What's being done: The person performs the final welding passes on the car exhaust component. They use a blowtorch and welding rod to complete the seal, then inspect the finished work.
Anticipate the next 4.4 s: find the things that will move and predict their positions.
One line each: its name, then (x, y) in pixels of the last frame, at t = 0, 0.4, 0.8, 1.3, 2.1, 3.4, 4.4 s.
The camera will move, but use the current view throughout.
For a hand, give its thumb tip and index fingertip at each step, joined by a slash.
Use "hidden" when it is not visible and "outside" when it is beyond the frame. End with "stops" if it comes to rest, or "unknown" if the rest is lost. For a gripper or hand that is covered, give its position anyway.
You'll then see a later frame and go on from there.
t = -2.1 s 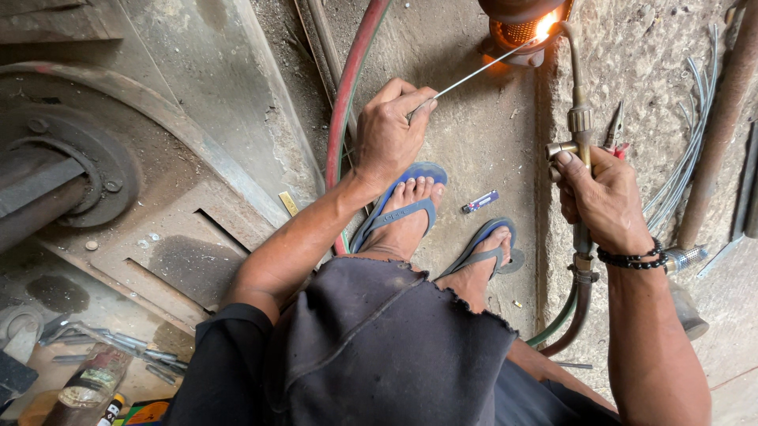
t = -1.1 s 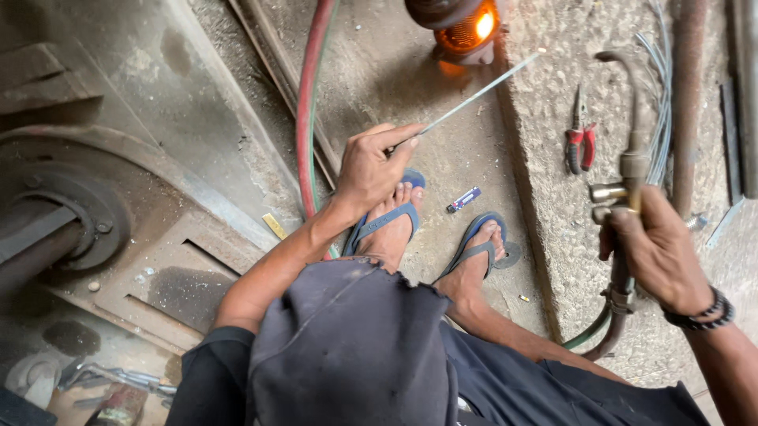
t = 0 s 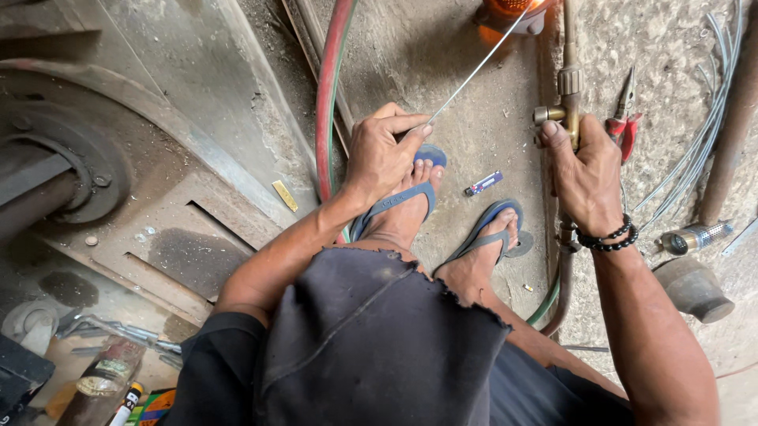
left hand: (428, 134)/(432, 125) (429, 134)/(433, 125) (426, 131)/(430, 123) (428, 130)/(433, 123) (430, 125)/(437, 117) (431, 123)/(437, 117) (440, 123)/(447, 114)
right hand: (553, 130)/(576, 158) (553, 136)/(557, 148) (554, 135)/(562, 154) (556, 134)/(575, 161) (555, 130)/(570, 157) (555, 132)/(563, 151) (549, 128)/(572, 156)

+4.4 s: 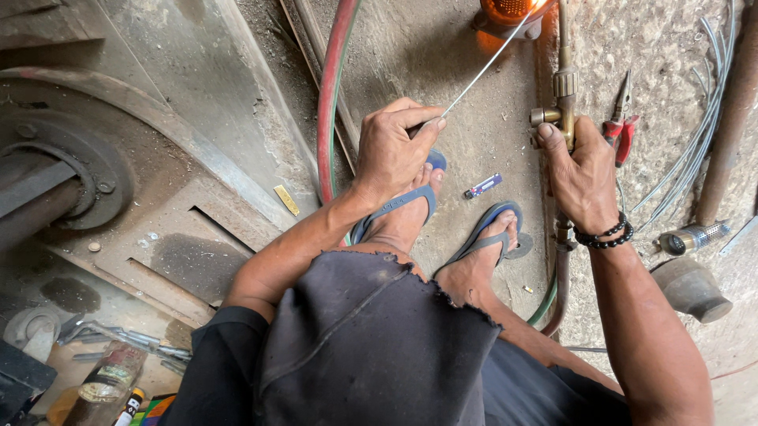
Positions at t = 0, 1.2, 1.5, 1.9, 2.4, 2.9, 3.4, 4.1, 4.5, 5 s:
thin welding rod: (483, 70) (486, 66) (484, 67) (498, 76) (500, 75) (500, 75) (502, 75) (504, 72) stops
left hand: (441, 128)/(448, 119) (448, 123)/(453, 116) (447, 121)/(452, 114) (465, 129)/(470, 120) (464, 130)/(471, 120) (469, 127)/(473, 120) (470, 131)/(475, 122) (469, 129)/(475, 120) (471, 121)/(477, 112) (470, 121)/(475, 111)
right hand: (548, 132)/(571, 159) (551, 133)/(572, 159) (550, 133)/(570, 159) (549, 133)/(565, 157) (549, 133)/(558, 153) (548, 134)/(556, 153) (550, 135)/(565, 158) (548, 132)/(559, 155) (548, 130)/(570, 158) (547, 129)/(571, 158)

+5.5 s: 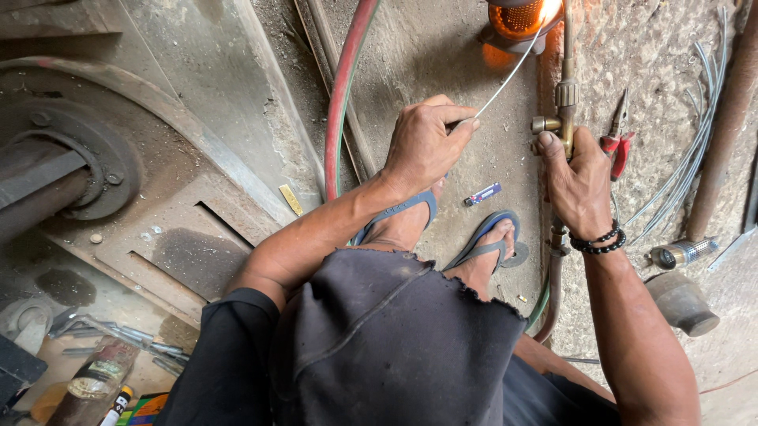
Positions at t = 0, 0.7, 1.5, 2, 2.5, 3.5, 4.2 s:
brass gas welding torch: (566, 112) (566, 112) (591, 123) (582, 113) (594, 111) (592, 105) (598, 106)
thin welding rod: (507, 79) (509, 76) (484, 77) (478, 77) (473, 75) stops
left hand: (472, 129)/(484, 119) (475, 126)/(487, 116) (452, 129)/(455, 123) (450, 129)/(452, 129) (448, 123)/(451, 122) (437, 122)/(447, 110) (441, 121)/(445, 121)
right hand: (552, 141)/(558, 161) (553, 140)/(560, 160) (574, 155)/(577, 172) (568, 146)/(568, 158) (580, 144)/(580, 160) (575, 137)/(573, 156) (584, 138)/(585, 165)

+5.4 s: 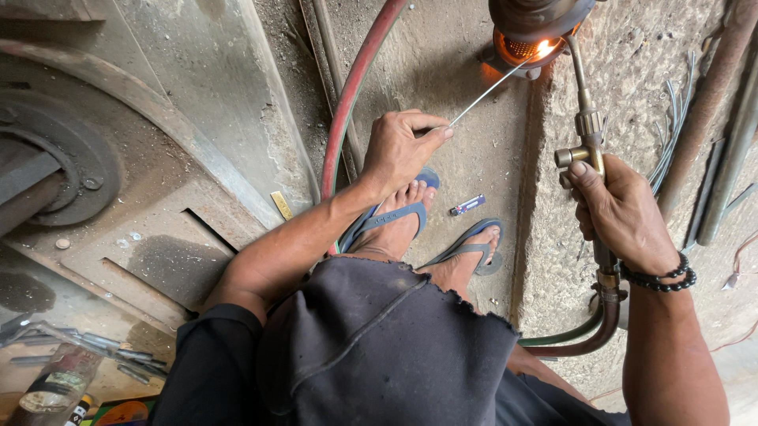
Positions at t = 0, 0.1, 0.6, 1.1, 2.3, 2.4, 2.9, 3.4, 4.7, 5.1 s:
thin welding rod: (483, 96) (484, 95) (485, 95) (487, 93) (488, 99) (488, 98) (486, 97) (489, 98) (483, 90) (464, 108)
left hand: (450, 138)/(452, 135) (451, 136)/(453, 135) (455, 136)/(456, 133) (455, 135)/(457, 134) (458, 139)/(458, 137) (459, 139)/(458, 136) (456, 136)/(456, 132) (456, 137)/(456, 136) (450, 128)/(453, 129) (438, 153)/(441, 141)

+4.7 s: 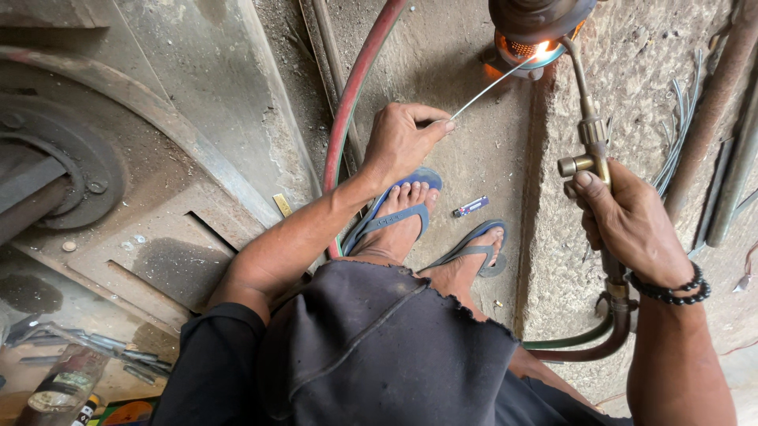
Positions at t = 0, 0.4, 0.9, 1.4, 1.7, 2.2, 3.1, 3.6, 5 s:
thin welding rod: (483, 91) (465, 109) (465, 99) (468, 94) (473, 93) (474, 92) (478, 93) stops
left hand: (450, 130)/(454, 131) (438, 154)/(442, 143) (439, 138)/(439, 135) (436, 134)/(438, 132) (439, 134)/(441, 131) (440, 131)/(443, 129) (443, 131)/(445, 129) (446, 133)/(449, 130) (442, 138)/(445, 136)

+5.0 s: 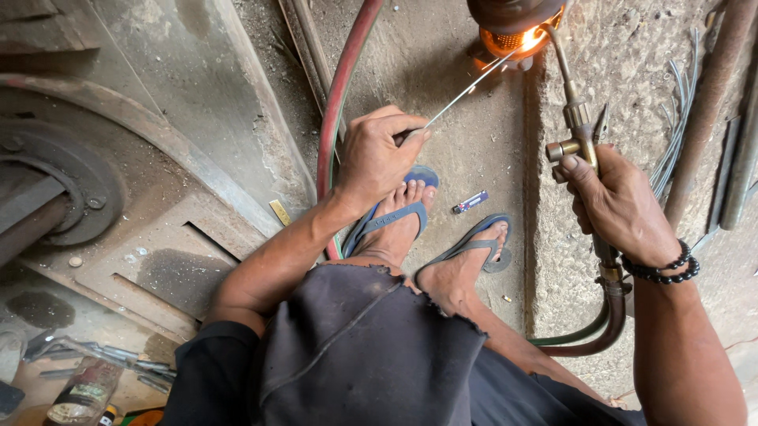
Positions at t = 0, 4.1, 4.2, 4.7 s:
brass gas welding torch: (582, 135) (680, 348) (689, 364) outside
thin welding rod: (464, 92) outside outside hidden
car exhaust pipe assembly: (514, 19) outside outside outside
right hand: (566, 164)/(563, 182) (683, 344)/(659, 336) (698, 364)/(674, 349) outside

